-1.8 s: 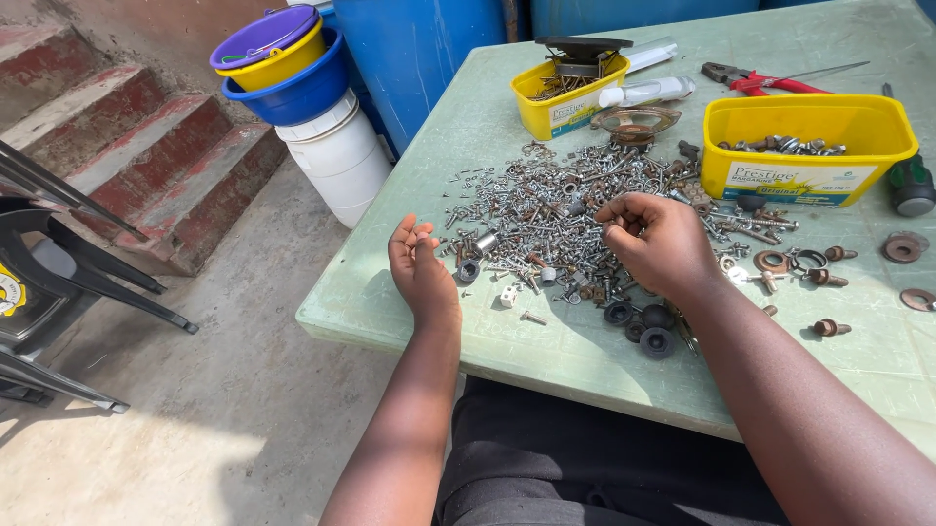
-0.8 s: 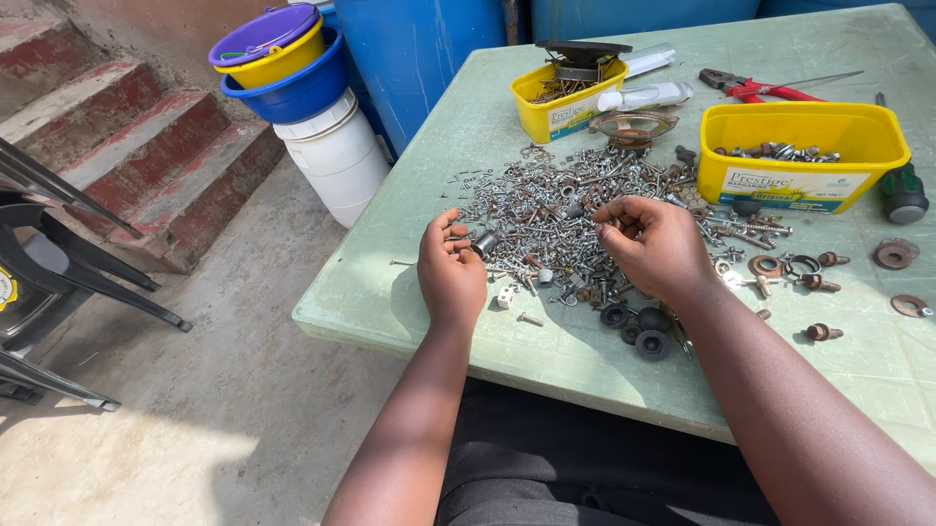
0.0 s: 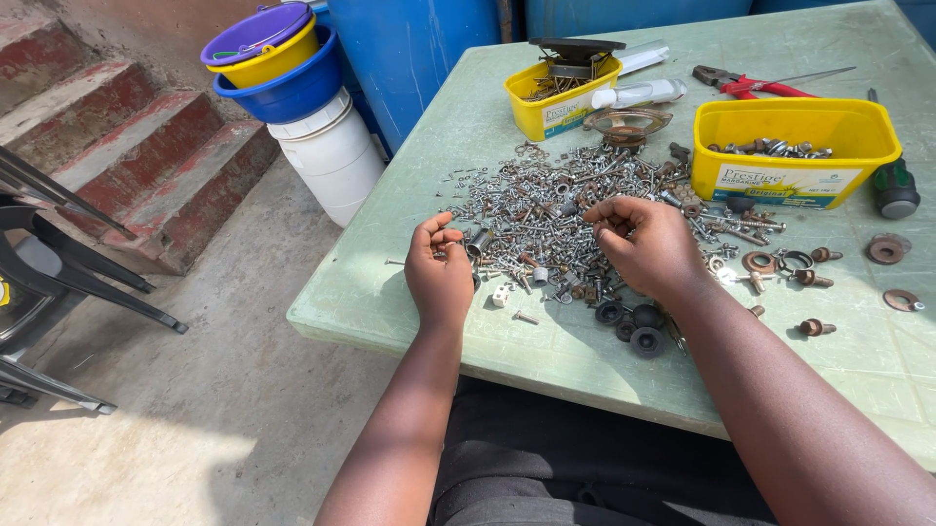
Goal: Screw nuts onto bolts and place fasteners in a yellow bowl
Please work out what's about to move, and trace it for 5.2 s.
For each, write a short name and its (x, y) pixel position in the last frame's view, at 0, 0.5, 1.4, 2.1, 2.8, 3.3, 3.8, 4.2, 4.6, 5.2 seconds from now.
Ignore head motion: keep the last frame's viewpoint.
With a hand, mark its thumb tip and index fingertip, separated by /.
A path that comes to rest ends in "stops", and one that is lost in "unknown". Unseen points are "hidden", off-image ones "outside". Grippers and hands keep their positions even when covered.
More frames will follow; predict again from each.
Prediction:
left hand: (449, 250)/(449, 219) (479, 263)/(476, 239) (566, 221)/(552, 200) (555, 224)/(552, 211) (555, 229)/(556, 208) (558, 228)/(559, 213) (557, 227)/(558, 215) (562, 230)/(562, 219) stops
right hand: (604, 230)/(589, 216) (594, 232)/(585, 217) (565, 236)/(566, 219) (579, 220)/(581, 203) (572, 231)/(573, 212) (573, 226)/(573, 207) (571, 218)/(566, 218) (576, 222)/(569, 223) (572, 220)/(569, 231) (584, 215)/(579, 236)

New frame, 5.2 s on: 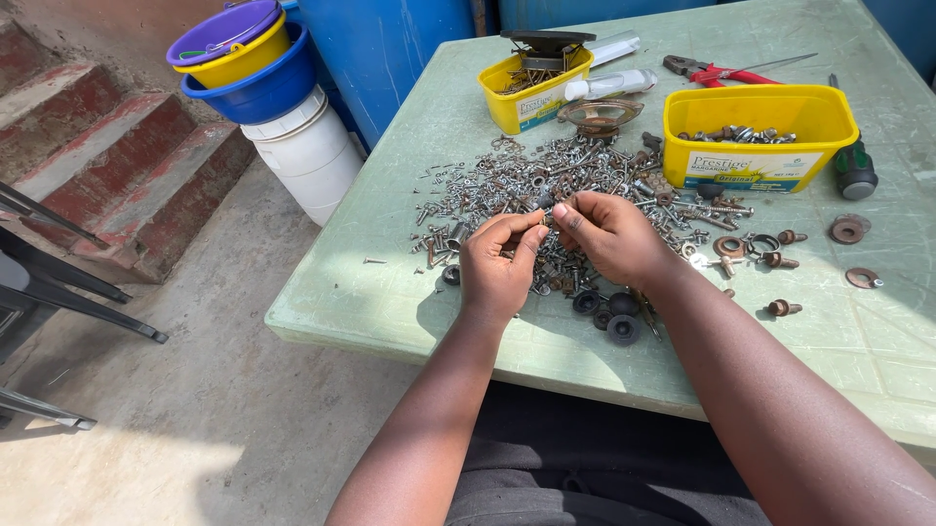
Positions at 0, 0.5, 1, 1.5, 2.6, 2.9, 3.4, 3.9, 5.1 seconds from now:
right hand: (560, 207)/(556, 228) (557, 206)/(554, 233) (563, 199)/(557, 243) (562, 201)/(554, 238) (554, 228)/(551, 221) (564, 201)/(561, 238) (567, 210)/(558, 222) (559, 225)/(555, 225) (559, 225)/(556, 226)

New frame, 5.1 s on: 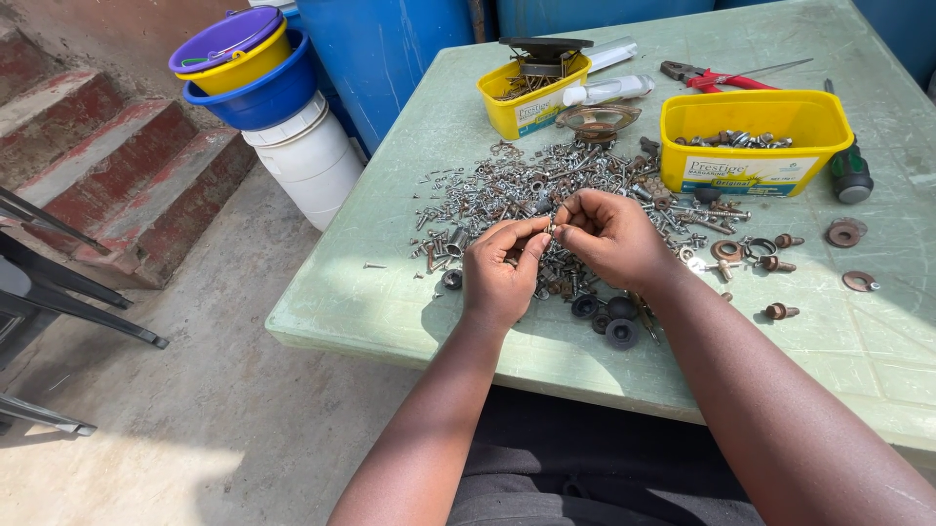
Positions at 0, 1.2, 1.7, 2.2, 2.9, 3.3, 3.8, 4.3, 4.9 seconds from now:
right hand: (558, 229)/(555, 230) (561, 224)/(552, 226) (561, 217)/(552, 220) (564, 213)/(560, 238) (565, 216)/(559, 243) (560, 229)/(554, 230) (567, 224)/(555, 241) (566, 211)/(559, 240) (563, 212)/(555, 218)

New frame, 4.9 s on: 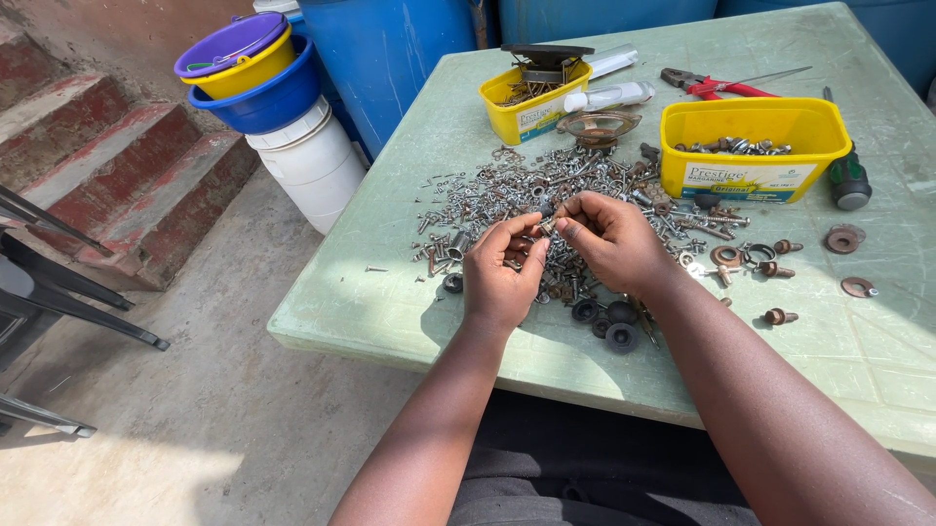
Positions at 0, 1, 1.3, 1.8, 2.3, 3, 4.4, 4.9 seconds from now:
left hand: (540, 241)/(537, 217) (518, 251)/(545, 229) (523, 251)/(554, 233) (522, 248)/(551, 234) (509, 241)/(538, 231) (492, 238)/(510, 208) (508, 242)/(538, 223) (513, 247)/(546, 233)
right hand: (564, 217)/(556, 222) (657, 145)/(638, 157) (594, 199)/(594, 203) (610, 194)/(610, 191) (575, 255)/(546, 249) (575, 241)/(572, 241) (572, 253)/(563, 251) (572, 252)/(569, 250)

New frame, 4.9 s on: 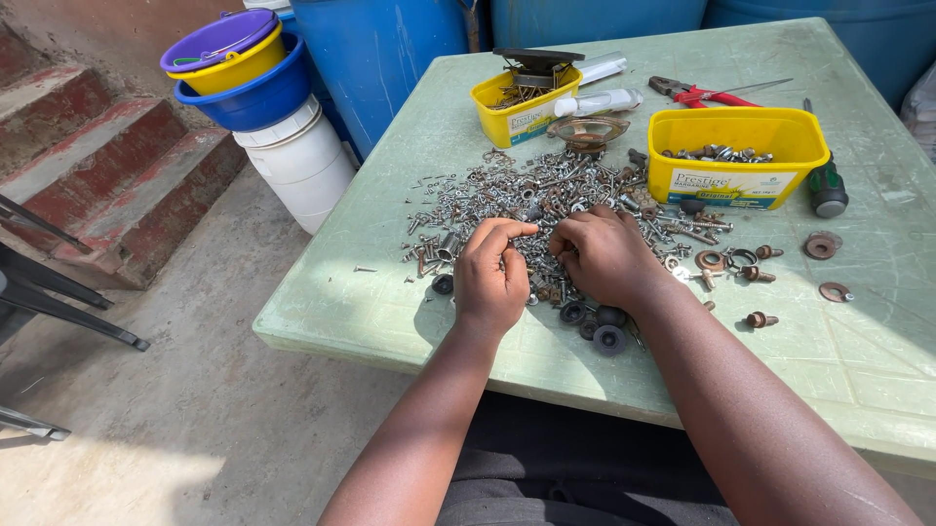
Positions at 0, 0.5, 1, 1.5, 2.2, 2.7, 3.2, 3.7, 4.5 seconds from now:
left hand: (504, 248)/(537, 234) (521, 251)/(536, 227) (536, 243)/(545, 232) (530, 239)/(540, 227) (533, 243)/(540, 232) (529, 240)/(538, 232) (538, 241)/(543, 229) (414, 197)/(425, 191) (422, 211)/(437, 220)
right hand: (561, 254)/(559, 251) (554, 233)/(541, 221) (551, 222)/(542, 228) (551, 230)/(545, 236) (554, 233)/(552, 234) (550, 239)/(549, 239) (545, 238)/(545, 233) (548, 232)/(549, 230) (532, 235)/(529, 233)

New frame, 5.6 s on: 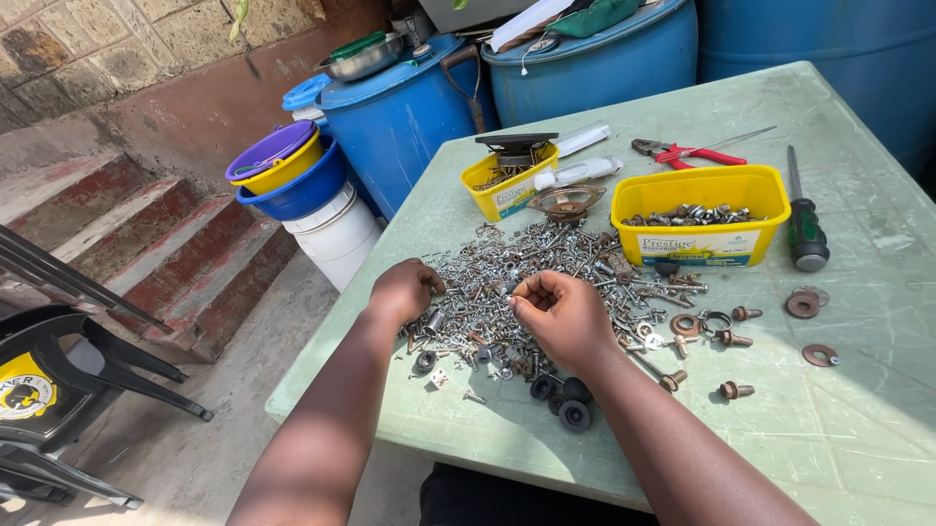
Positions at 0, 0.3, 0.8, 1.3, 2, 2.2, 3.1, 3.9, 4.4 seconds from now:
small silver bolt: (510, 298) (512, 300) (510, 304) (518, 303) (539, 286) (532, 289) (532, 295) stops
left hand: (429, 288)/(442, 295) (435, 289)/(440, 286) (431, 294)/(434, 294) (451, 262)/(454, 266) (523, 284)/(530, 280) (519, 286)/(525, 281) (519, 297)/(522, 293) stops
right hand: (516, 302)/(517, 299) (516, 303)/(518, 299) (514, 309)/(516, 304) (520, 310)/(518, 301) (544, 295)/(543, 280) (540, 301)/(535, 288) (538, 301)/(534, 287) (546, 279)/(552, 317) (544, 286)/(541, 293)

